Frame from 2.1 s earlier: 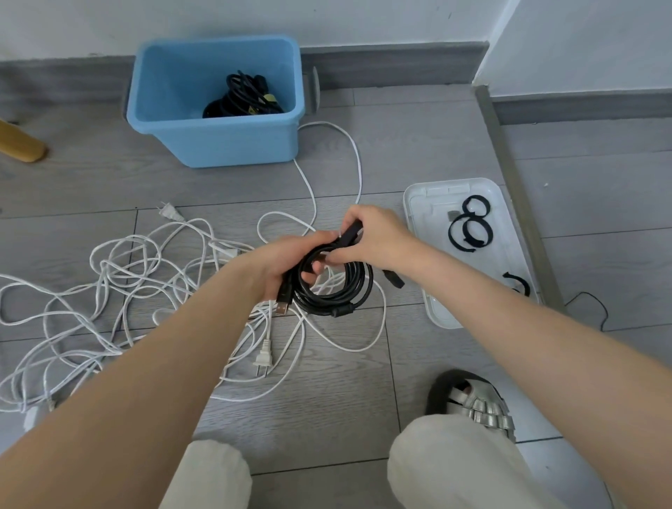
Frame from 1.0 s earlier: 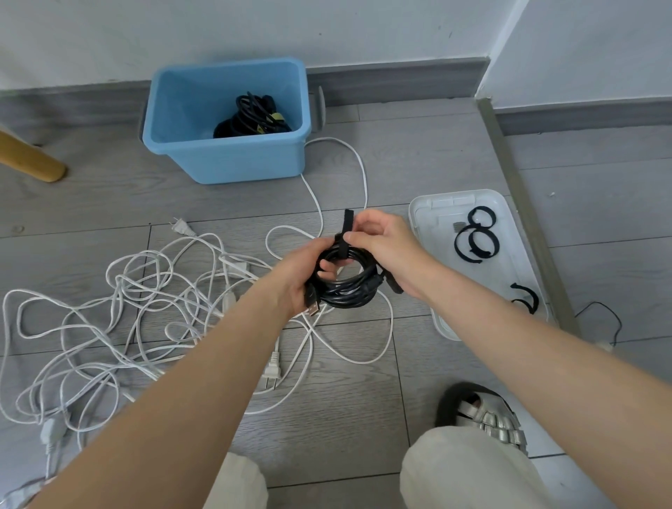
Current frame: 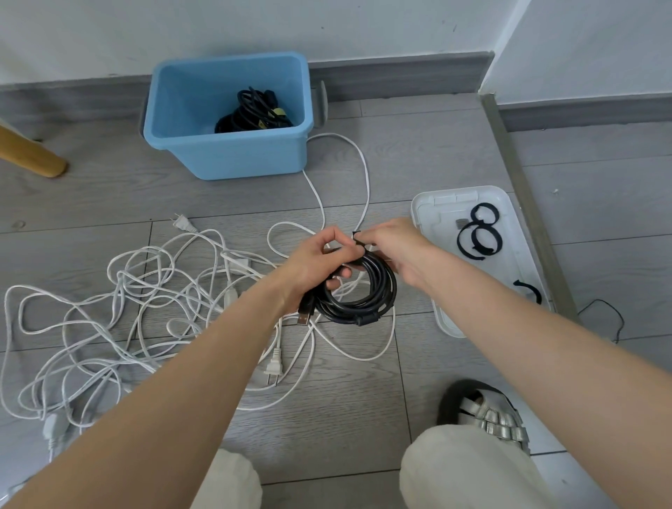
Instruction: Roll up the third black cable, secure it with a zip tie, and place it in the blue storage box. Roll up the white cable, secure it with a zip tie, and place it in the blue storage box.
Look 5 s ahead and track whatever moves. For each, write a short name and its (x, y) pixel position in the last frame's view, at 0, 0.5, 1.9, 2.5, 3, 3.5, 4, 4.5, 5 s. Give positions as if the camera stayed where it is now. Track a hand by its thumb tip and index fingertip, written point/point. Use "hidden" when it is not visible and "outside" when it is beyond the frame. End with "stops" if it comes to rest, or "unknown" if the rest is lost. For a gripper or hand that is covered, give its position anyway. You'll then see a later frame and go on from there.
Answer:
black USB cable: (354, 290) (349, 279) (265, 229) (179, 58) (172, 103) stops
black cable tie: (357, 241) (359, 243) hidden (216, 31) hidden hidden hidden hidden hidden
left hand: (361, 249)/(351, 249) (361, 260)/(356, 241) (267, 190)/(280, 212) (200, 179)/(216, 195) (216, 229)/(226, 229) (226, 211)/(231, 232) unknown
right hand: (353, 242)/(351, 243) (345, 246)/(349, 248) (292, 230)/(290, 224) (228, 73)/(238, 85) (266, 223)/(267, 225) (256, 145)/(256, 156) unknown

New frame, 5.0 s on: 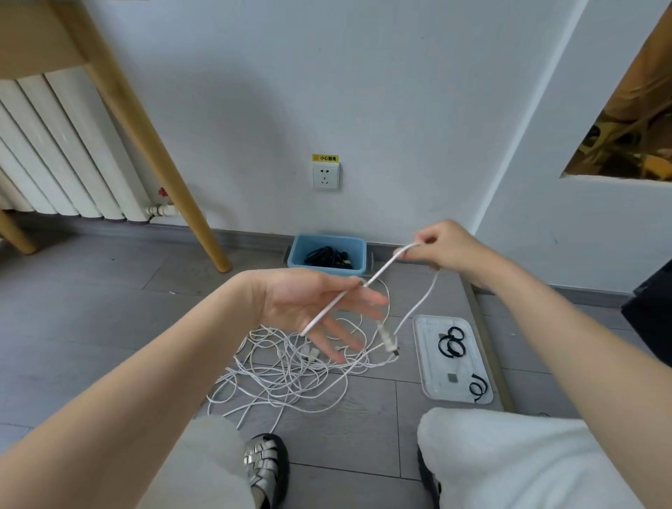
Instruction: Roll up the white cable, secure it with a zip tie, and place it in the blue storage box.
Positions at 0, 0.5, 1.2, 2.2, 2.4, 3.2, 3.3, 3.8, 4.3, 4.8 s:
white extension cable: (357, 289) (289, 234) (325, 287) (356, 287) (341, 291) (333, 300) (336, 309) (301, 239) (351, 275) (332, 277)
left hand: (360, 281)/(385, 309) (265, 213)/(283, 208) (340, 274)/(358, 296) (394, 250)/(425, 268) (356, 258)/(376, 270) (370, 264)/(399, 276) (372, 279)/(393, 291) (289, 208)/(307, 206) (376, 235)/(412, 254) (335, 246)/(357, 258)
right hand: (392, 256)/(429, 253) (332, 260)/(306, 265) (357, 262)/(380, 269) (397, 264)/(419, 268) (373, 241)/(402, 253) (379, 272)/(405, 268) (354, 273)/(399, 261) (344, 240)/(322, 264) (362, 292)/(393, 295) (368, 248)/(344, 256)

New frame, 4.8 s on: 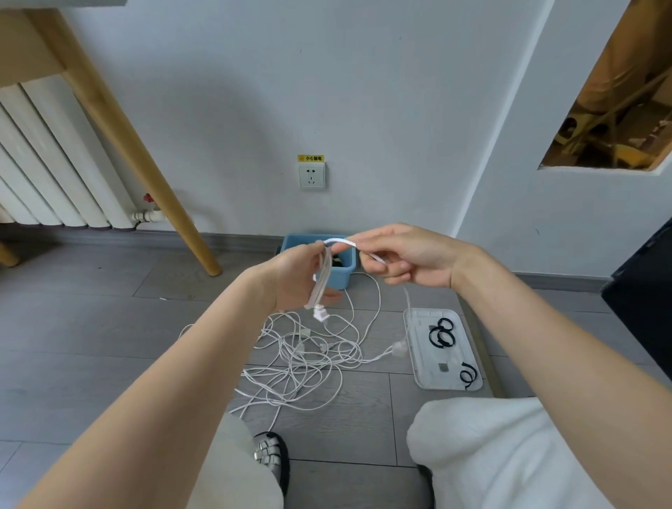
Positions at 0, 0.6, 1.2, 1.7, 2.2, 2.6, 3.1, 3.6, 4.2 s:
white extension cable: (321, 275) (341, 265) (314, 252) (331, 257) (321, 222) (314, 223) (327, 226) (321, 237) (382, 242)
left hand: (323, 244)/(345, 255) (365, 237)/(400, 261) (308, 219)/(335, 226) (349, 221)/(364, 247) (302, 178)/(336, 190) (284, 172)/(304, 199) (316, 189)/(347, 201) (295, 199)/(337, 214) (333, 221)/(354, 238)
right hand: (355, 245)/(332, 254) (342, 290)/(371, 295) (336, 282)/(322, 289) (352, 260)/(336, 248) (344, 253)/(328, 254) (332, 235)/(331, 233) (333, 230)/(329, 218) (343, 248)/(318, 216) (393, 236)/(378, 203)

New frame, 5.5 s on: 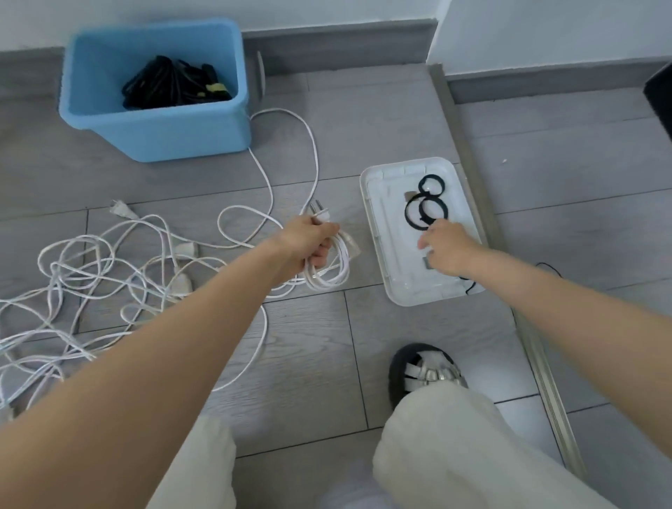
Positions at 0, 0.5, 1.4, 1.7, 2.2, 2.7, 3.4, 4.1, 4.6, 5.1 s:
white extension cable: (327, 262) (347, 248) (307, 254) (305, 256) (325, 260) (314, 271) (320, 270) (307, 262) stops
black cable tie: (414, 213) (407, 209) (317, 223) (319, 238) (346, 223) (336, 230) (331, 235) (334, 227) (329, 229) (328, 222)
left hand: (337, 231)/(330, 233) (357, 215)/(349, 218) (317, 218)/(318, 225) (316, 220)/(309, 231) (337, 223)/(334, 233) (332, 231)/(340, 248) (332, 235)/(337, 256) (320, 229)/(318, 238) (323, 239)/(317, 242) (315, 230)/(314, 230)
right hand: (435, 248)/(426, 247) (408, 248)/(405, 239) (338, 225)/(334, 225) (341, 238)/(339, 241) (326, 242)/(335, 233) (321, 247)/(328, 235) (320, 253)/(325, 237) (324, 238)/(328, 231) (318, 237)/(323, 232) (320, 227)/(324, 219)

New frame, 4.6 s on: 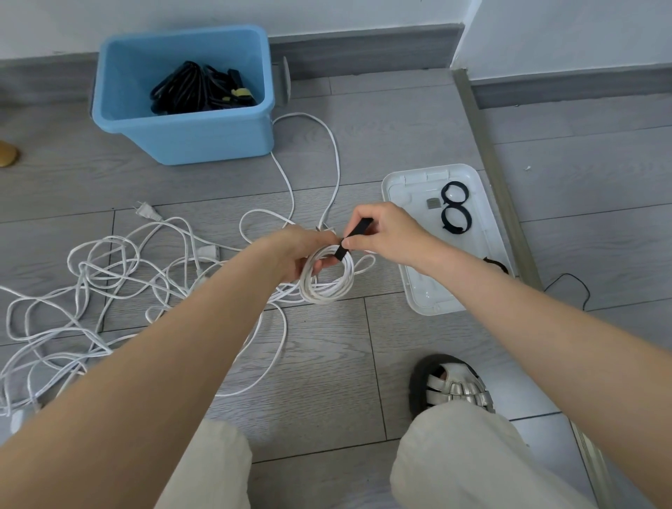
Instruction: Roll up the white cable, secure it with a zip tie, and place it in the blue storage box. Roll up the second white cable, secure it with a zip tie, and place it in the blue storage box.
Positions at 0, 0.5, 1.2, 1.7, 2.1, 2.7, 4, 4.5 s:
white extension cable: (327, 274) (329, 271) (341, 271) (341, 270) (335, 263) (325, 260) (248, 124) (207, 79)
black cable tie: (353, 237) (352, 229) (347, 223) (349, 236) (338, 242) (330, 235) (279, 112) hidden
left hand: (345, 246)/(339, 249) (338, 237)/(337, 237) (339, 244)/(337, 229) (341, 244)/(339, 226) (335, 234)/(333, 221) (326, 232)/(323, 220) (207, 194)/(206, 193) (195, 237)/(203, 227)
right hand: (341, 244)/(347, 240) (343, 234)/(347, 226) (336, 229)/(343, 221) (347, 245)/(348, 235) (342, 219)/(339, 224) (331, 257)/(332, 229) (270, 129)/(277, 132) (235, 182)/(237, 184)

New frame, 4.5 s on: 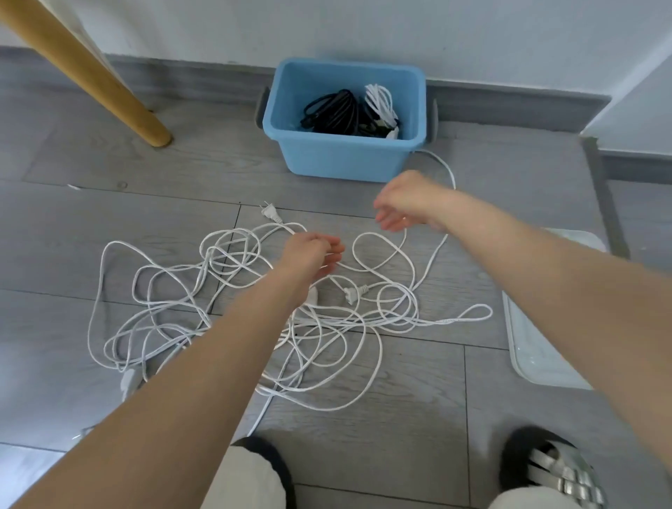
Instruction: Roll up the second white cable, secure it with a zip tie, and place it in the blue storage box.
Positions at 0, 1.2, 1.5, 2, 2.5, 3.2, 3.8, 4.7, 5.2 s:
long tangled white cable: (284, 320) (313, 309) hidden hidden hidden hidden hidden hidden (277, 418)
left hand: (326, 249)/(341, 242) (363, 269)/(373, 256) (396, 182)/(399, 183) unknown
right hand: (376, 207)/(374, 208) (352, 237)/(342, 226) outside unknown

